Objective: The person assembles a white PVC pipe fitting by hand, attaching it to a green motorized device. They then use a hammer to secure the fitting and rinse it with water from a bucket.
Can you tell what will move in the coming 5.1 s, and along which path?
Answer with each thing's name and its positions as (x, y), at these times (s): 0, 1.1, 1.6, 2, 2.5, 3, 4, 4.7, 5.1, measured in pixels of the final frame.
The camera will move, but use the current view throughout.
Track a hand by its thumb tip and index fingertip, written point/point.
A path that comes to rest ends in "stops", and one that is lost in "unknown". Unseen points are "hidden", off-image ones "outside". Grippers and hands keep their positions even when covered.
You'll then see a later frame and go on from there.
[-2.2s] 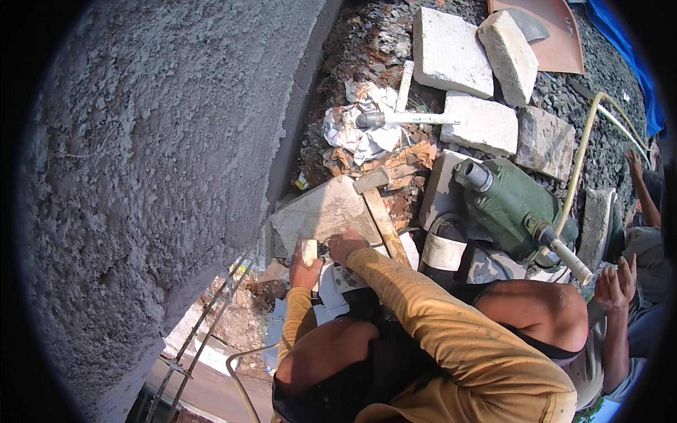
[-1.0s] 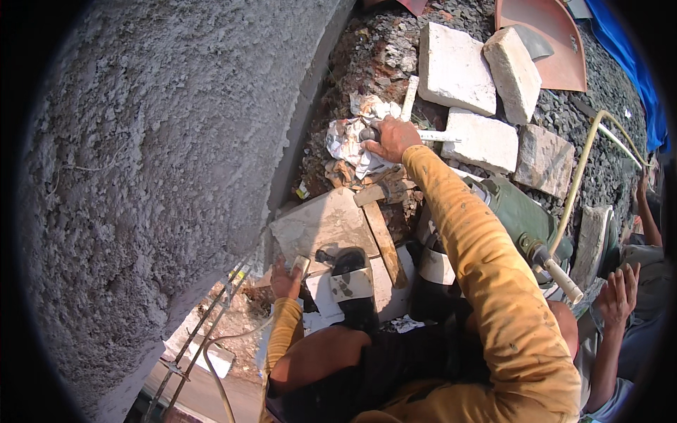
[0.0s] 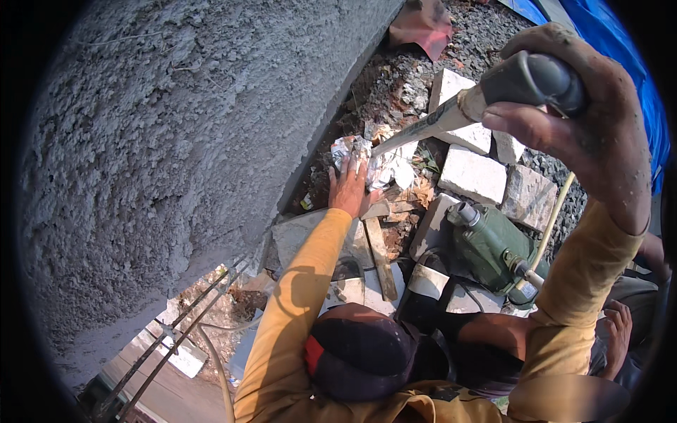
long white PVC pipe with printed lettering and grey elbow: (476, 100) (439, 104) (400, 138) (486, 78) (458, 82) (399, 135) (398, 110) (318, 98) (319, 101)
left hand: (378, 191)/(364, 161) (347, 216)/(332, 194) (313, 247)/(300, 234) (309, 246)/(300, 237) (305, 244)/(300, 236) (312, 252)/(308, 246) (414, 166)/(404, 120) (379, 74)/(366, 70) (381, 79)/(364, 68)
right hand: (492, 120)/(491, 75) (473, 128)/(459, 77) (402, 142)/(409, 136) (487, 92)/(492, 54) (498, 114)/(482, 51) (401, 153)/(405, 139) (458, 131)/(458, 110) (528, 248)/(546, 192) (525, 242)/(540, 189)

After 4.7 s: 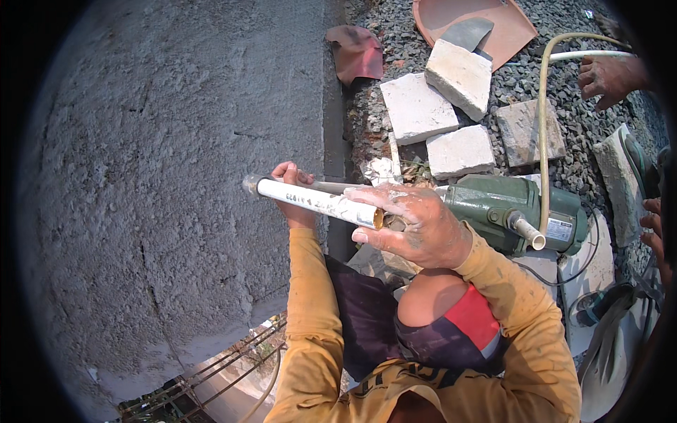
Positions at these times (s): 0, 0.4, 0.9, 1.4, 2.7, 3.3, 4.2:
long white PVC pipe with printed lettering and grey elbow: (286, 192) (292, 192) (327, 175) (325, 170) (270, 143) (298, 165) (235, 189)
left hand: (292, 166)/(289, 166) (297, 167)/(290, 164) (316, 202)/(306, 183) (336, 176)/(330, 180) (260, 150)/(268, 143) (297, 166)/(296, 166) (185, 149)/(213, 132)
right hand: (366, 237)/(356, 191) (369, 233)/(363, 187) (397, 130)/(389, 110) (415, 264)/(408, 257) (438, 260)/(436, 255) (433, 256)/(432, 253) (427, 261)/(424, 252)

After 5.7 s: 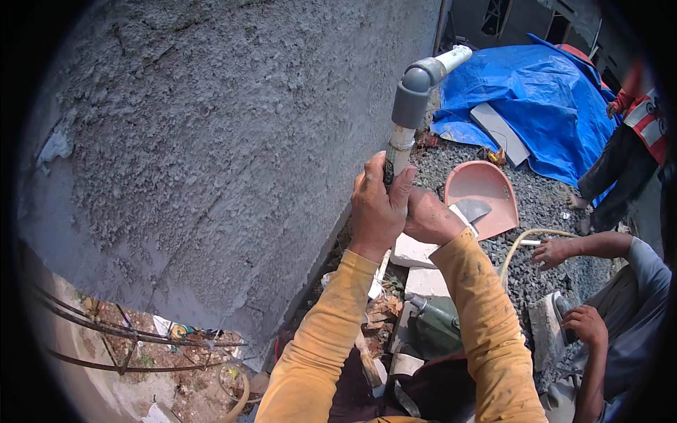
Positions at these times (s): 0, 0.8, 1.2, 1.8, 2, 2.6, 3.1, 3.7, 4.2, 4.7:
long white PVC pipe with printed lettering and grey elbow: (406, 122) (414, 165) (390, 180) (362, 243) (392, 195) (379, 212) (359, 262) (362, 268) (357, 240) (386, 202)
left hand: (411, 173)/(384, 155) (429, 183)/(421, 184) (419, 195)/(410, 186) (298, 266)/(300, 259) (294, 255)/(302, 250) (280, 264)/(290, 258) (287, 287)/(298, 276) (288, 284)/(300, 272) (278, 282)/(295, 271) (281, 265)/(293, 258)
right hand: (390, 216)/(390, 201) (397, 141)/(434, 100) (380, 158)/(404, 133) (366, 242)/(371, 224) (411, 136)/(424, 128) (382, 222)/(383, 202) (362, 271)/(368, 257) (364, 277)/(366, 265) (372, 240)/(377, 224) (397, 205)/(390, 176)

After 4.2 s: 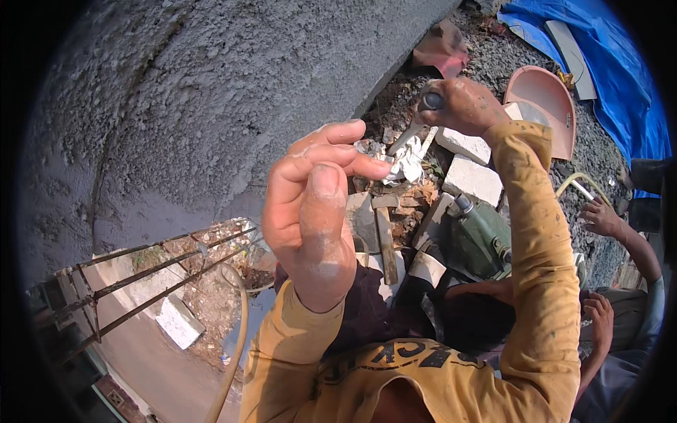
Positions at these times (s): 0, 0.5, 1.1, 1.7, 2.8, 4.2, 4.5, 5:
long white PVC pipe with printed lettering and grey elbow: (427, 106) (518, 70) (479, 75) (434, 120) (408, 155) (418, 159) stops
left hand: (302, 169)/(338, 145) (310, 130)/(333, 119) (307, 147)/(334, 132) (312, 157)/(334, 137) (333, 183)/(369, 157) (399, 81)/(410, 87) (417, 88)/(420, 97) (407, 122)/(398, 124)
right hand: (445, 112)/(452, 92) (530, 82)/(518, 35) (476, 103)/(468, 74) (444, 131)/(446, 112) (408, 165)/(412, 156) (503, 217)/(509, 178) (476, 282)/(479, 248) (479, 281)/(473, 255)

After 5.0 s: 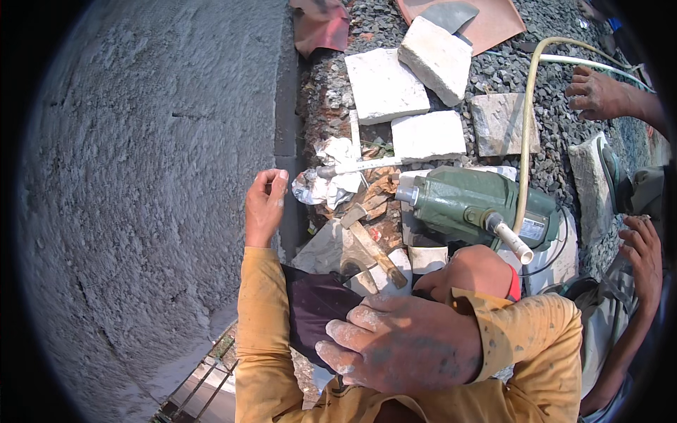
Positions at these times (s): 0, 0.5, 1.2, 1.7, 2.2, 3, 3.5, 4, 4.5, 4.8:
long white PVC pipe with printed lettering and grey elbow: (347, 167) (364, 164) (318, 131) stops
cement-stained white PVC pipe with grey elbow: (354, 134) (354, 134) (354, 134) (350, 128) (352, 121) (404, 132) (400, 144) (430, 143) (421, 149) (407, 161)
left hand: (283, 174)/(283, 176) (359, 174)/(350, 164) (326, 140)/(315, 145) (362, 144)/(346, 141) (364, 135)/(347, 134) (399, 148)/(386, 134) (392, 163)/(382, 141) (417, 162)/(411, 136) (400, 168)/(395, 138) (390, 171)/(385, 144)
right hand: (344, 369)/(330, 346) (384, 365)/(366, 334) (400, 351)/(385, 311) (421, 339)/(401, 297) (436, 343)/(418, 294) (407, 400)/(386, 374) (394, 401)/(379, 379) (413, 393)/(414, 378) (408, 405)/(399, 392) (399, 412)/(389, 399)

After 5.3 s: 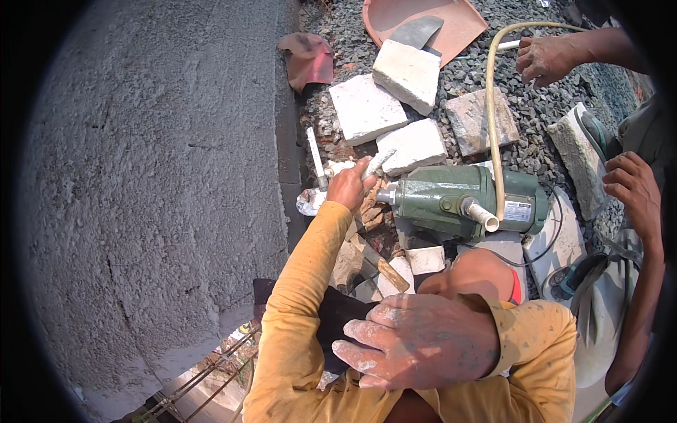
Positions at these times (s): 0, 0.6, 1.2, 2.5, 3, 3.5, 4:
cement-stained white PVC pipe with grey elbow: (377, 163) (393, 180) (371, 197) (375, 198) (375, 199) (371, 198) (377, 203)
crumpled white paper: (314, 199) (314, 199) (314, 199) (309, 188) (329, 197) (350, 188) (332, 202)
left hand: (373, 179)/(366, 159) (388, 194)/(381, 183) (364, 188)/(355, 182) (315, 215)/(306, 200) (358, 190)/(354, 188) (354, 193)/(352, 188) (361, 190)/(362, 194)
right hand: (379, 372)/(371, 351) (368, 296)/(349, 256) (376, 207)/(392, 188) (390, 204)/(403, 187) (392, 198)/(401, 185) (386, 199)/(402, 181) (392, 202)/(405, 187)

